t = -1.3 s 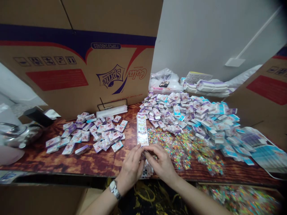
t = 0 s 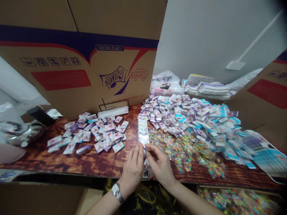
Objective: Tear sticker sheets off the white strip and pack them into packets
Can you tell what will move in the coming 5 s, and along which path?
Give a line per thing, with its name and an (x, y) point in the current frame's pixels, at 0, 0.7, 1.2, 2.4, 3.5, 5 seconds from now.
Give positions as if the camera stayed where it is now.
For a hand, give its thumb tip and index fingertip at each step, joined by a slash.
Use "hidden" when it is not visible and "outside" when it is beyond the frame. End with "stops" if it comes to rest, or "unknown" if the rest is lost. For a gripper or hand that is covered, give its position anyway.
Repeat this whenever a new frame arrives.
small purple and white box: (144, 153) (139, 153) (106, 126) hidden hidden hidden
white nail sticker strip: (143, 137) (143, 137) (143, 137) (143, 140) (142, 151) (140, 150)
left hand: (139, 159)/(143, 145) (136, 158)/(137, 143) (118, 133)/(116, 122) (148, 166)/(149, 153) (149, 164)/(149, 160) (140, 151)/(142, 152)
right hand: (148, 152)/(145, 147) (143, 157)/(141, 143) (144, 134)/(141, 125) (143, 140)/(140, 135) (148, 141)/(142, 138) (142, 152)/(140, 147)

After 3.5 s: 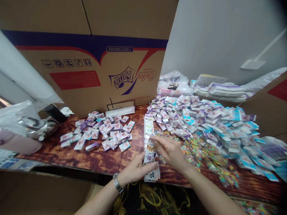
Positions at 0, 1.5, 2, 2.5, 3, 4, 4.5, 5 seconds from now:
white nail sticker strip: (150, 152) (148, 150) (152, 151) (158, 143) (167, 128) (162, 129) (171, 133) (170, 142)
left hand: (156, 165)/(156, 162) (147, 152)/(149, 153) (147, 155)/(148, 156) (153, 152)/(153, 152) (151, 151)/(153, 152) (154, 155)/(156, 157) (165, 138)/(163, 135) (167, 149)/(168, 143)
right hand: (155, 142)/(149, 138) (149, 153)/(147, 148) (152, 152)/(151, 155) (155, 148)/(153, 149) (167, 131)/(166, 131) (163, 133)/(162, 132) (168, 136)/(166, 137) (166, 143)/(163, 141)

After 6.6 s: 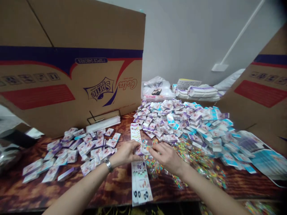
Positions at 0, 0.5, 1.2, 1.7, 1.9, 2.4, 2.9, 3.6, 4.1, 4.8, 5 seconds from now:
white nail sticker strip: (147, 150) (139, 162) hidden hidden hidden hidden hidden hidden hidden hidden hidden
clear packet of colorful beads: (147, 146) (139, 158) (133, 160) (134, 158) hidden hidden hidden hidden hidden hidden hidden
small purple and white box: (139, 151) (134, 164) (131, 163) (133, 162) (134, 160) (133, 161) (137, 164) (134, 168) (131, 168) (132, 169) (127, 168)
left hand: (144, 159)/(141, 148) (136, 171)/(134, 161) (129, 166)/(132, 155) (129, 164)/(133, 154) (129, 164)/(134, 154) (130, 167)/(133, 154) (133, 171)/(137, 160) (129, 171)/(134, 161) (130, 172)/(129, 157) (132, 171)/(127, 155) (127, 172)/(125, 156)
right hand: (153, 152)/(148, 151) (144, 169)/(140, 170) (137, 162)/(134, 160) (138, 160)/(137, 156) (138, 161)/(136, 155) (137, 160)/(137, 156) (138, 163)/(137, 153) (136, 169)/(132, 165) (136, 165)/(134, 164) (137, 172)/(133, 156) (129, 175)/(127, 157)

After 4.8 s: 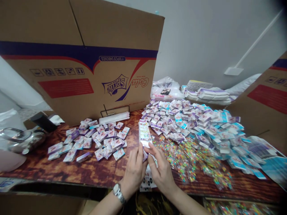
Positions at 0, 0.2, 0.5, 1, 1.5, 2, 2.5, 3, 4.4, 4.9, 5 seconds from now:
small purple and white box: (145, 156) (140, 155) (107, 132) hidden hidden hidden hidden hidden hidden hidden hidden
white nail sticker strip: (145, 139) (145, 139) (145, 139) (144, 148) (145, 150) (139, 170) (141, 158) (136, 158) (146, 150) hidden hidden
left hand: (144, 159)/(141, 143) (139, 159)/(138, 144) (114, 137)/(111, 126) (152, 178)/(153, 163) (152, 169)/(154, 168) (137, 148)/(148, 154) (146, 164)/(152, 165) (136, 150)/(145, 152) (145, 158)/(143, 155) (139, 152)/(139, 152) (138, 154)/(138, 155)
right hand: (149, 159)/(147, 145) (142, 161)/(141, 144) (148, 141)/(145, 132) (147, 152)/(144, 137) (148, 141)/(146, 140) (150, 183)/(141, 181) (149, 147)/(144, 145) (144, 169)/(139, 161) (146, 151)/(146, 157) (157, 119)/(158, 119) (155, 119)/(157, 117)

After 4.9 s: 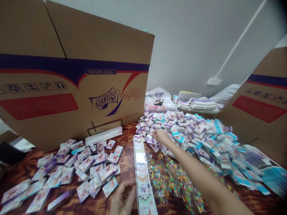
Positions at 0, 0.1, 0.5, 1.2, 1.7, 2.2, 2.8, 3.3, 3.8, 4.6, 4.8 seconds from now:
white nail sticker strip: hidden hidden hidden (158, 158) (149, 154) (155, 160) (156, 187) (150, 197) (146, 204) hidden hidden
small purple and white box: hidden (152, 131) (150, 132) (132, 207) (136, 211) (133, 206) (136, 202) (135, 206) (139, 209) (141, 203) (141, 201)
clear packet of colorful beads: hidden hidden hidden hidden hidden (155, 167) (154, 182) (149, 194) (145, 201) stops
left hand: (136, 188)/(136, 185) (136, 190)/(135, 188) (132, 191)/(135, 186) (134, 198)/(139, 190) (138, 208)/(142, 194) (133, 198)/(140, 188) (140, 211)/(138, 188) outside/(141, 189) outside/(142, 191) (133, 207)/(139, 185) (136, 206)/(140, 184)
right hand: (153, 134)/(154, 133) (151, 133)/(153, 130) (150, 137)/(152, 135) (157, 151)/(157, 157) (149, 153)/(151, 152) (154, 159)/(152, 158) (167, 192)/(157, 190) (158, 205)/(153, 203) (156, 213)/(152, 211) outside/(145, 213) (150, 204)/(145, 206)

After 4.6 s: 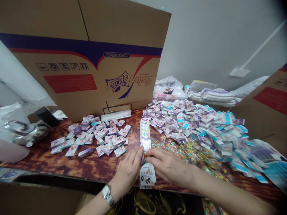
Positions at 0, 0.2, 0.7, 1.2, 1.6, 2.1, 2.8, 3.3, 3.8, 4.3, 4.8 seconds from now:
small purple and white box: (143, 158) (143, 156) (143, 155) (144, 154) (144, 159) (143, 158) (142, 153) (129, 149) hidden hidden hidden
white nail sticker strip: (146, 142) (146, 142) (146, 142) (146, 142) (146, 142) (146, 142) (146, 142) (146, 142) (146, 147) (146, 153) (146, 163)
left hand: (137, 162)/(143, 148) (139, 161)/(143, 147) (139, 160)/(143, 147) (140, 161)/(142, 146) (141, 163)/(144, 150) (141, 161)/(144, 152) (139, 160)/(140, 145) (129, 152)/(130, 139) (149, 177)/(152, 162) (145, 161)/(152, 166) (142, 154)/(150, 161)
right hand: (152, 164)/(145, 162) (150, 157)/(146, 158) (147, 155)/(146, 152) (150, 157)/(145, 153) (149, 157)/(145, 156) (148, 157)/(145, 155) (147, 156)/(141, 148) (146, 149)/(143, 139) (146, 149)/(144, 136) (152, 141)/(147, 137) (155, 153)/(147, 149)

